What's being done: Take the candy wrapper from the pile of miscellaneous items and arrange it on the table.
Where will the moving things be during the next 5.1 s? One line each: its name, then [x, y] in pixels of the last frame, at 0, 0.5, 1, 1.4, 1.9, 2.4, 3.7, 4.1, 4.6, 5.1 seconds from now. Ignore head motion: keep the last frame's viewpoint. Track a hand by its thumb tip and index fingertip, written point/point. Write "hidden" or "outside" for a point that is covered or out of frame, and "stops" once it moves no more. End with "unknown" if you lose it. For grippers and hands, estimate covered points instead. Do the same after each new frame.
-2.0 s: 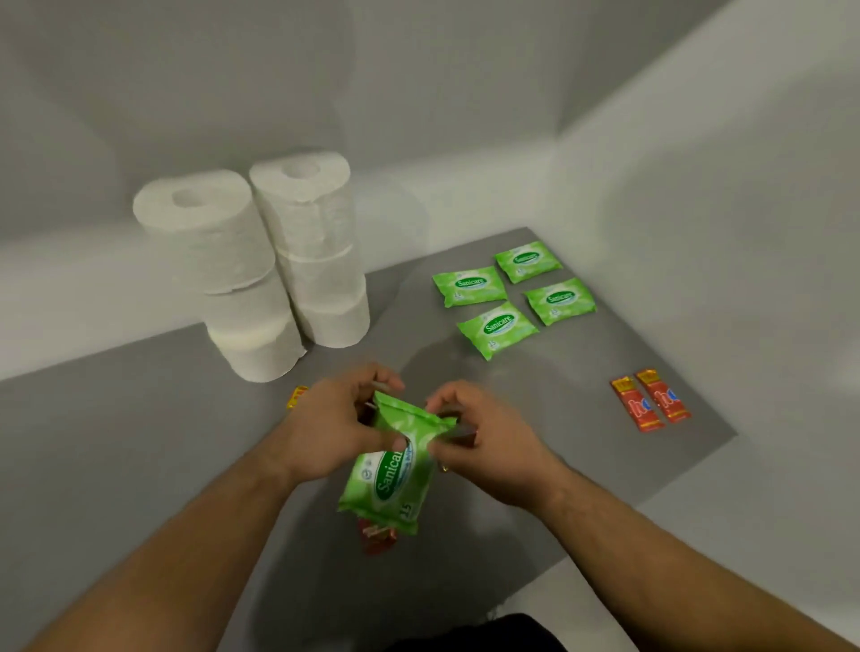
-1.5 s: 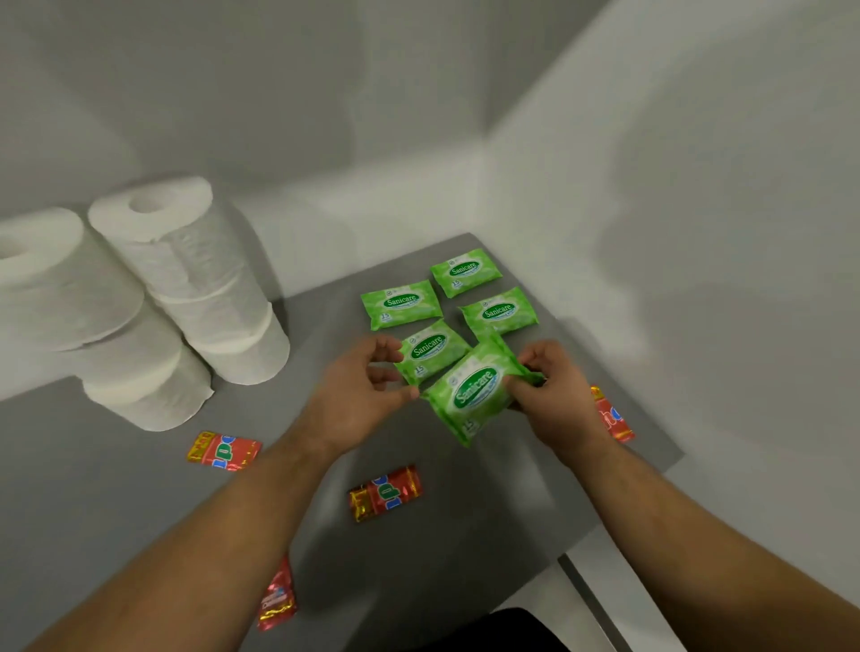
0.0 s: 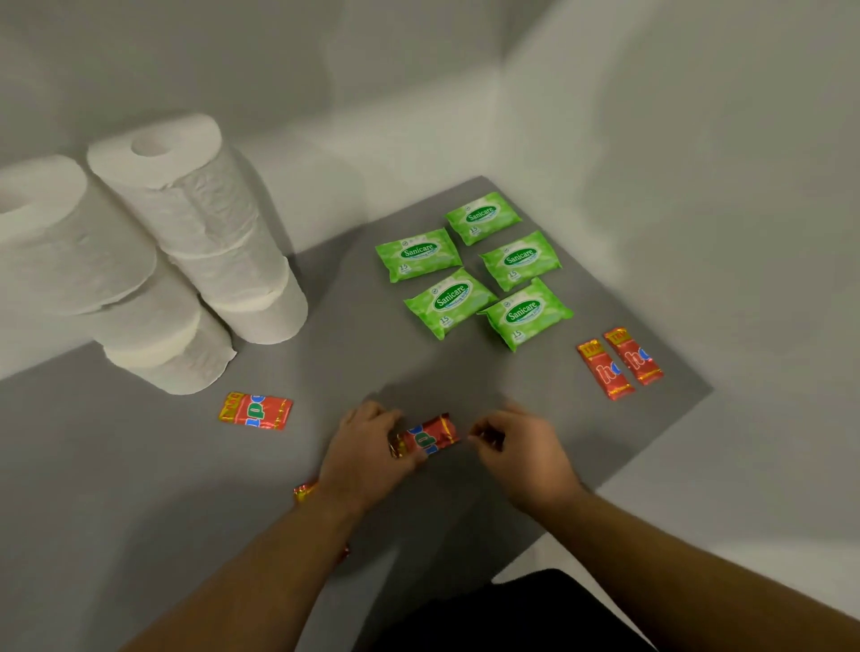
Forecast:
red candy wrapper: [425, 437] [460, 444] [582, 406] [583, 383] stops
red candy wrapper: [312, 504] [312, 504] [312, 504] [312, 504] [312, 504] [312, 504] [445, 451] [558, 402] [551, 393] [552, 396]
left hand: [424, 450]/[400, 411] [429, 447]/[440, 438] [560, 396]/[559, 375] [511, 408]/[512, 390] [481, 436]/[485, 420] [405, 457]/[399, 442] [429, 448]/[420, 424] [485, 438]/[472, 415] [466, 460]/[464, 441] [397, 461]/[393, 445]
right hand: [474, 437]/[470, 436] [502, 473]/[496, 465] [593, 402]/[582, 389] [601, 377]/[583, 372] [592, 377]/[579, 367] [492, 411]/[484, 409] [461, 453]/[452, 442] [569, 398]/[557, 388] [558, 404]/[547, 387] [502, 407]/[496, 406]

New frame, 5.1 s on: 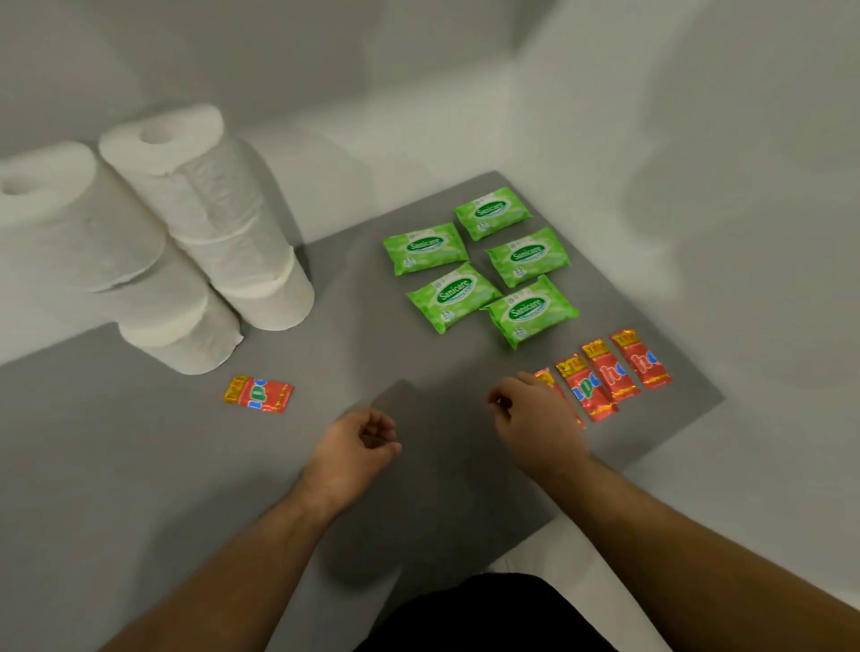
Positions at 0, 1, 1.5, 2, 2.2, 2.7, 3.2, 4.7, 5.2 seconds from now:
red candy wrapper: [258, 394] [262, 399] [413, 466] [526, 427] [527, 429] [526, 428] [523, 412] stops
left hand: [392, 450]/[389, 434] [255, 398]/[242, 377] [411, 468]/[402, 441] [454, 437]/[446, 428] [462, 448]/[456, 439] [461, 475]/[462, 461] [469, 477]/[465, 467] [632, 392]/[602, 355] [611, 389]/[593, 351]
right hand: [498, 404]/[493, 402] [392, 481]/[384, 483] [429, 467]/[414, 458] [545, 428]/[535, 413] [545, 426]/[529, 410] [542, 425]/[525, 405] [594, 446]/[582, 436] [655, 369]/[631, 332] [635, 413]/[621, 392]

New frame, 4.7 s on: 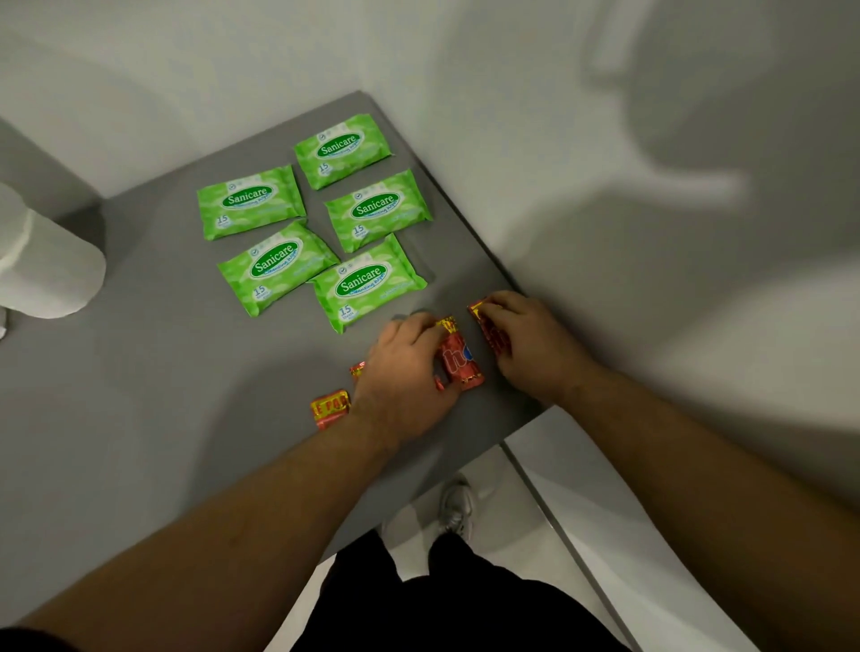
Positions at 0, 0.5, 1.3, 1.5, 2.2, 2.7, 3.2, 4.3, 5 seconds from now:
red candy wrapper: [360, 371] [360, 371] [360, 371] [360, 371] [360, 371] hidden hidden [389, 387] [392, 393]
left hand: [461, 385]/[441, 337] [439, 382]/[428, 334] [441, 386]/[433, 338] [423, 402]/[411, 357] [396, 413]/[392, 375] [413, 404]/[416, 358] [414, 404]/[414, 356] [378, 420]/[373, 381] [384, 419]/[376, 384]
right hand: [503, 351]/[483, 305] [464, 409]/[455, 383] [477, 394]/[473, 368] [472, 392]/[467, 365] [435, 443]/[431, 410] [442, 446]/[443, 413] [437, 445]/[437, 407] [403, 461]/[401, 427] [422, 448]/[421, 411]

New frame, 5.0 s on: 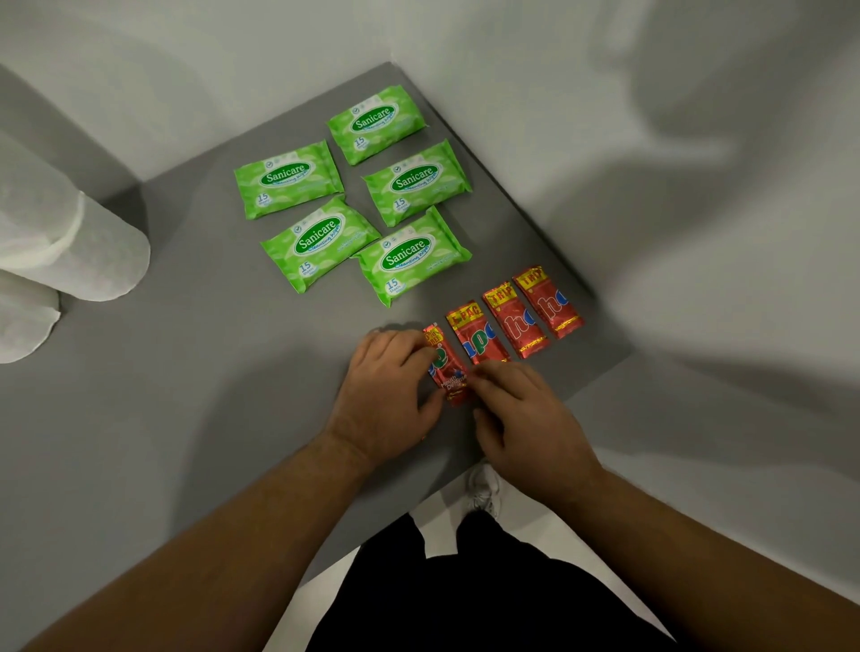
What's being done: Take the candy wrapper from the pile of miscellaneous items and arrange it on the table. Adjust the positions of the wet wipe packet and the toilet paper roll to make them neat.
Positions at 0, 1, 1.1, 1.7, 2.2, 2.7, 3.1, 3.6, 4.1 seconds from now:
left hand: [437, 389]/[426, 356] [440, 392]/[431, 359] [437, 393]/[427, 358] [392, 429]/[380, 386] [401, 416]/[387, 373] [403, 416]/[388, 375] [369, 416]/[359, 381] [246, 336]/[235, 316] [220, 233]/[217, 215]
right hand: [477, 416]/[473, 381] [488, 412]/[488, 375] [489, 411]/[488, 375] [420, 469]/[404, 438] [424, 464]/[416, 428] [428, 461]/[416, 424] [418, 443]/[401, 409] [342, 341]/[332, 316] [274, 209]/[281, 204]

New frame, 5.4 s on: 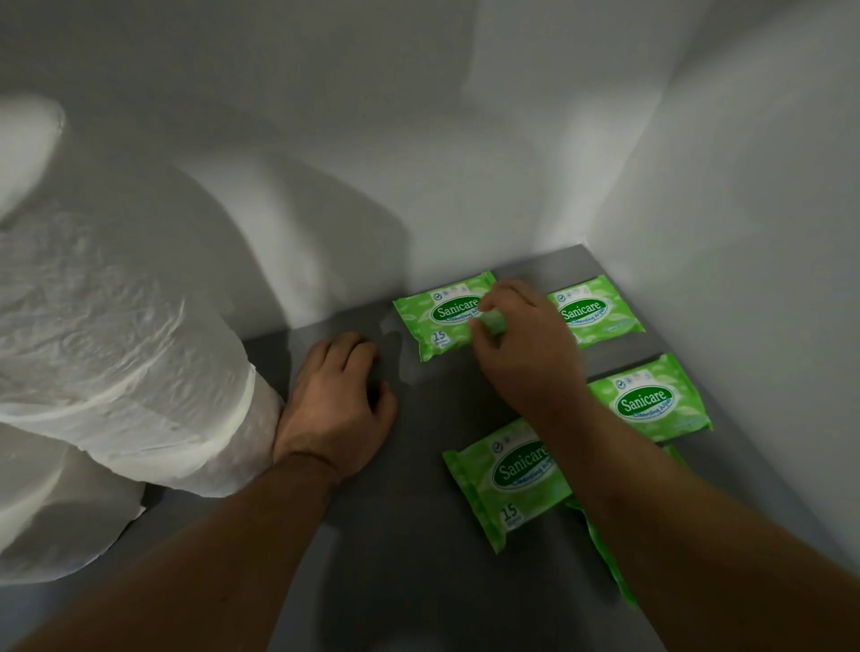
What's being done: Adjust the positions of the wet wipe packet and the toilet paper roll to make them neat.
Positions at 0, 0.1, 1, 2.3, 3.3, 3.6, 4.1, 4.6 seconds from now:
green wet wipe packet: [591, 312] [591, 312] [564, 282] stops
green wet wipe packet: [519, 473] [519, 473] [519, 473] [511, 418] [506, 404] stops
green wet wipe packet: [645, 403] [645, 403] [645, 403] [645, 403] [645, 403] [636, 399] [612, 359] [612, 357]
right hand: [480, 324]/[487, 314] [543, 320]/[543, 313] [547, 309]/[546, 286] [471, 444]/[491, 408] [592, 400]/[593, 393] [612, 406]/[633, 400] [594, 363]/[619, 351] [595, 358]/[620, 338]

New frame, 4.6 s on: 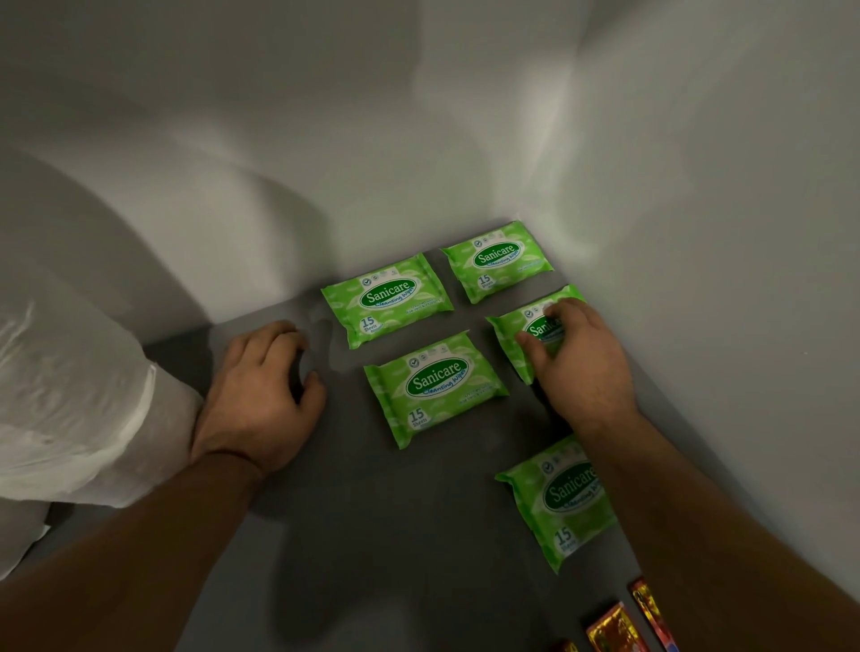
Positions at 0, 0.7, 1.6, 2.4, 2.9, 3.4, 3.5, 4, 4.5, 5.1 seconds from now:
green wet wipe packet: [571, 492] [574, 493] [549, 448] stops
stack of three toilet paper rolls: [19, 531] [19, 531] [19, 531] [19, 531] [19, 531] [19, 531] [19, 531] outside outside outside
stack of three toilet paper rolls: [64, 403] [64, 403] [64, 403] [64, 403] [64, 403] [64, 403] [64, 403] outside [63, 530] outside
left hand: [313, 379]/[301, 351] [314, 379]/[303, 349] [315, 379]/[303, 346] [303, 495]/[305, 442] outside outside outside outside outside outside
right hand: [523, 332]/[548, 311] [538, 500]/[560, 460] [517, 455]/[547, 418] outside/[617, 605] outside outside/[109, 596] outside/[65, 499] outside/[46, 311] outside/[72, 512] outside

